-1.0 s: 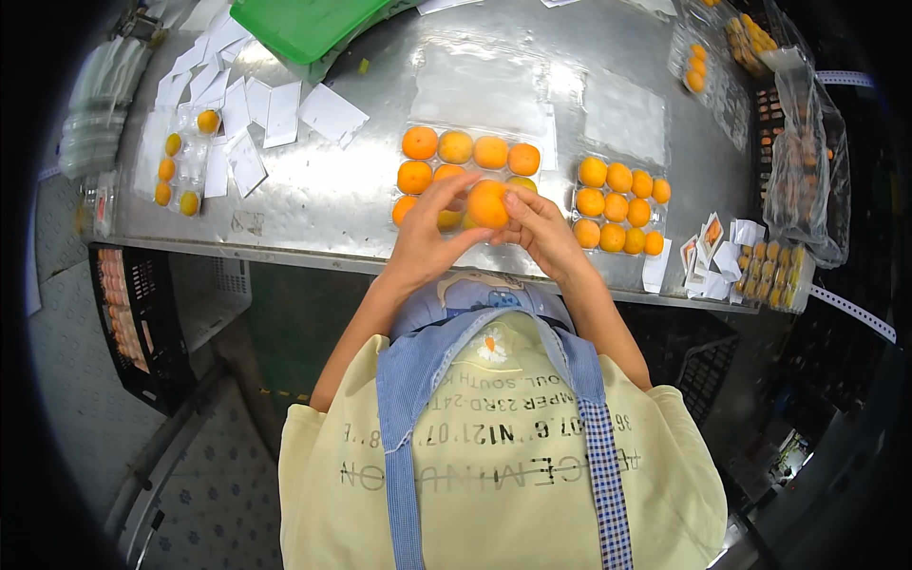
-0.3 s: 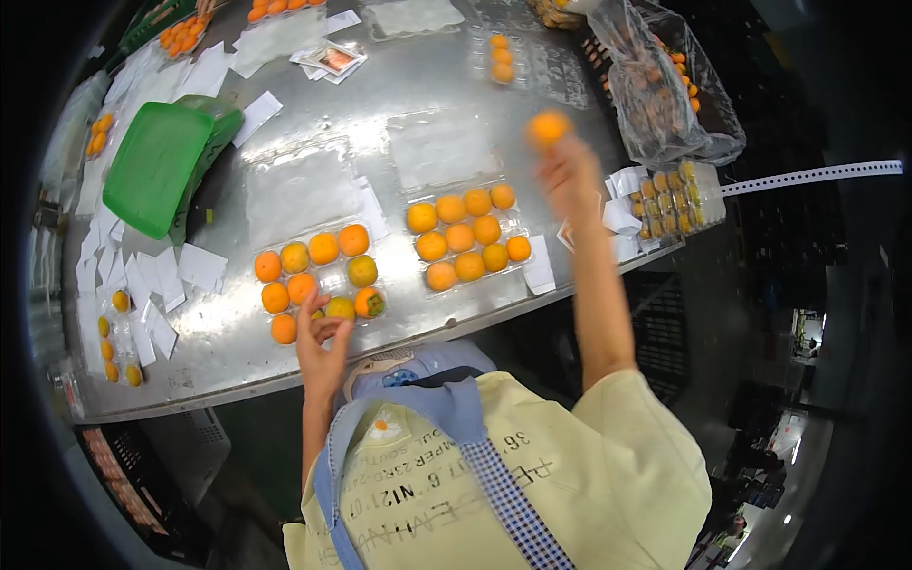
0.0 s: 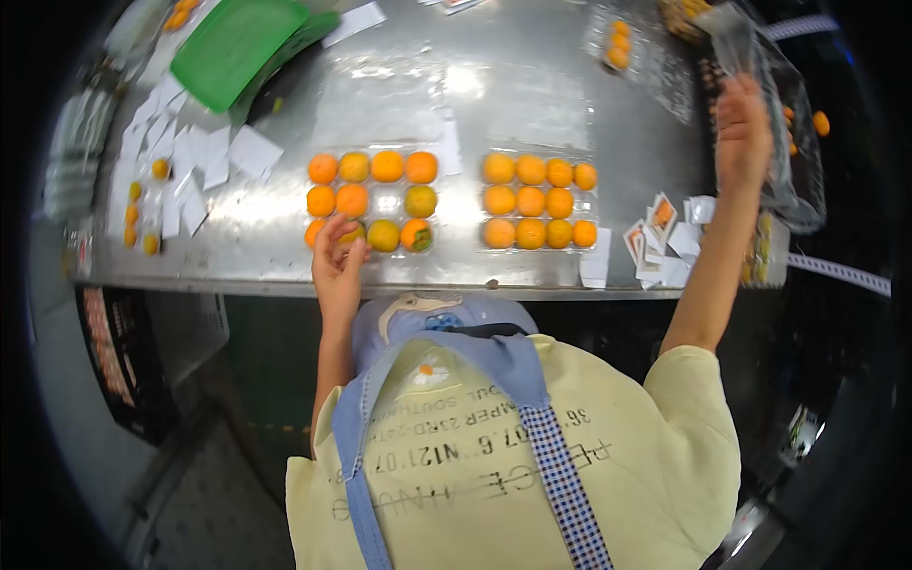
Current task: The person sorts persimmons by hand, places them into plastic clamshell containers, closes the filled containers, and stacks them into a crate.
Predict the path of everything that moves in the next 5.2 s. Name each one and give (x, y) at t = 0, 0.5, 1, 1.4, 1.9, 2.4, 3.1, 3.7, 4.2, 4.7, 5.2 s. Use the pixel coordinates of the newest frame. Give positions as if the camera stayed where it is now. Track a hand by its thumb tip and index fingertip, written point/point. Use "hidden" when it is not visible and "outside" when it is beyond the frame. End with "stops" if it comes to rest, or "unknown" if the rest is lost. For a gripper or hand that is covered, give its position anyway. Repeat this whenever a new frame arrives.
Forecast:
yellow-green persimmon: (382, 235) (382, 235) (383, 236) (355, 238) (196, 241) (129, 245) (137, 239) stops
yellow-green persimmon: (420, 201) (420, 201) (418, 205) (433, 193) (272, 225) (216, 226) (198, 226) (158, 244) (127, 242) (116, 226) (125, 218)
left hand: (362, 243)/(343, 214) (393, 256)/(378, 223) (396, 251)/(371, 223) (360, 261)/(343, 223) (183, 255)/(188, 231) (131, 243)/(121, 246) (137, 237)/(130, 245) (138, 224)/(134, 219) (158, 249)/(159, 213) (135, 220)/(123, 214) (143, 218)/(132, 212)
right hand: (749, 99)/(738, 80) (435, 214)/(411, 192) (438, 218)/(415, 190) (436, 219)/(429, 174) (270, 245)/(276, 200) (225, 244)/(228, 206) (218, 244)/(217, 209) (190, 257)/(180, 221) (167, 249)/(155, 208) (202, 241)/(196, 230) (212, 235)/(208, 227)

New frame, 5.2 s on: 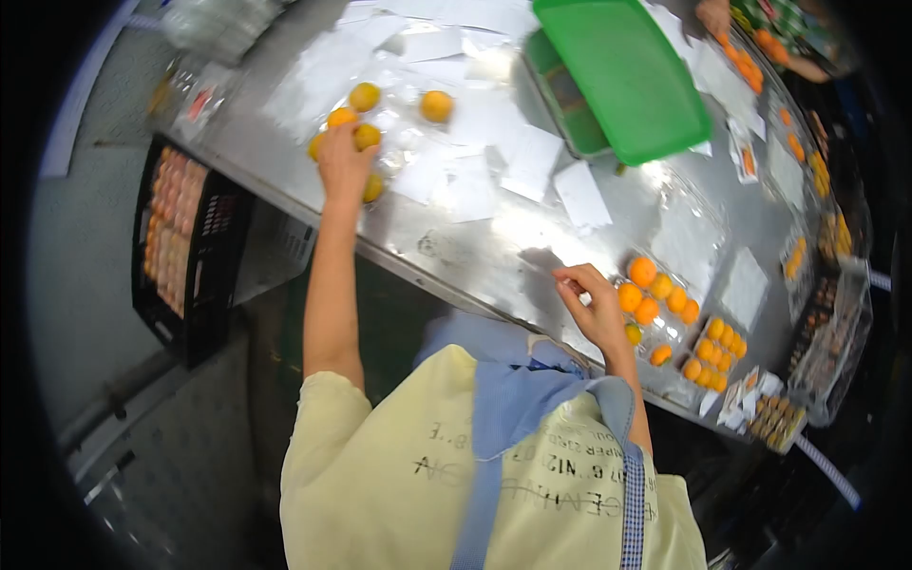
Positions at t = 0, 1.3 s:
yellow-green persimmon: (366, 137) (447, 155)
yellow-orange persimmon: (661, 285) (621, 304)
left hand: (373, 146)/(356, 125) (625, 332)/(656, 293)
right hand: (561, 289)/(556, 275) (640, 321)/(655, 294)

